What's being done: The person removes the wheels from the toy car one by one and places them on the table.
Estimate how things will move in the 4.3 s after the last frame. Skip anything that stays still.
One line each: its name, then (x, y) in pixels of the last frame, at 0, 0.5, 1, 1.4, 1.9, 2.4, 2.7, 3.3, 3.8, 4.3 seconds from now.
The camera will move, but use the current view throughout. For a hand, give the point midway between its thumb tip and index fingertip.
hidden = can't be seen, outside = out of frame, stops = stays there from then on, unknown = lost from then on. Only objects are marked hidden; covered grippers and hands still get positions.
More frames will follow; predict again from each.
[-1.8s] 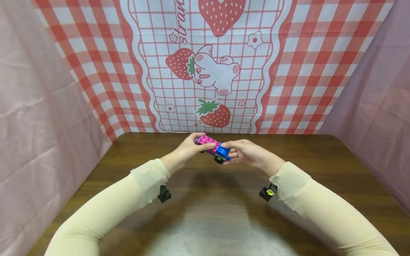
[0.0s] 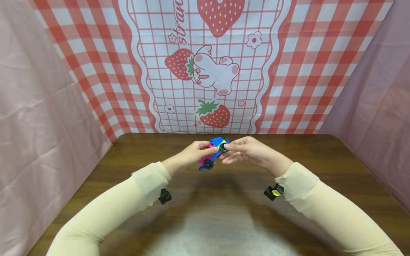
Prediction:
black toy wheel: (224, 147) (224, 146) (224, 148) (223, 148) (222, 145) (223, 145) (223, 145) (231, 141) (245, 141) (256, 143)
right hand: (226, 149) (225, 152) (226, 153) (226, 152) (224, 149) (226, 148) (227, 147) (236, 142) (250, 142) (261, 144)

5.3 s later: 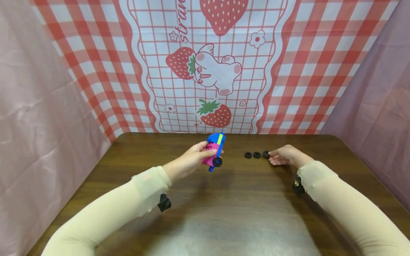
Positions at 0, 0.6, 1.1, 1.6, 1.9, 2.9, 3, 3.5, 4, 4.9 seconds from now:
right hand: (270, 155) (271, 155) (272, 156) (269, 152) (262, 152) (241, 153) (239, 153) (229, 159) (228, 162) (224, 166)

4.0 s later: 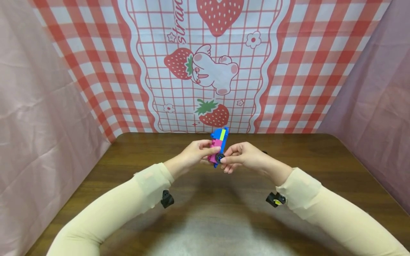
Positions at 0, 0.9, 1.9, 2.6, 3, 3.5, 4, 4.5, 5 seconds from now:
pink and blue toy block car: (218, 146) (217, 147) (216, 146) (214, 148) (214, 145) (208, 143) (209, 144) (212, 147) (211, 147)
black toy wheel: (220, 158) (218, 160) (218, 158) (217, 160) (218, 155) (230, 147) (246, 142) (257, 142) (265, 142)
right hand: (225, 160) (222, 164) (221, 163) (221, 163) (222, 159) (234, 150) (252, 144) (262, 143) (270, 140)

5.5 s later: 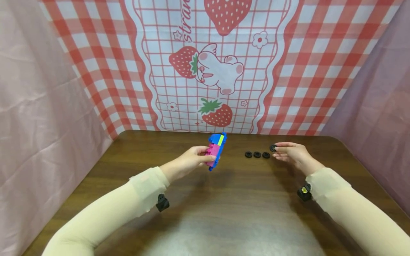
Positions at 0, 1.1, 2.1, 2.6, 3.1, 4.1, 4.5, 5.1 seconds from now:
pink and blue toy block car: (216, 150) (219, 151) (220, 152) (223, 151) (226, 149) (220, 145) (217, 145) (216, 148)
left hand: (219, 154) (222, 154) (222, 155) (224, 154) (226, 150) (219, 143) (213, 143) (211, 146)
right hand: (277, 147) (279, 153) (282, 147) (269, 141) (250, 138) (241, 142) (237, 145) (234, 150)

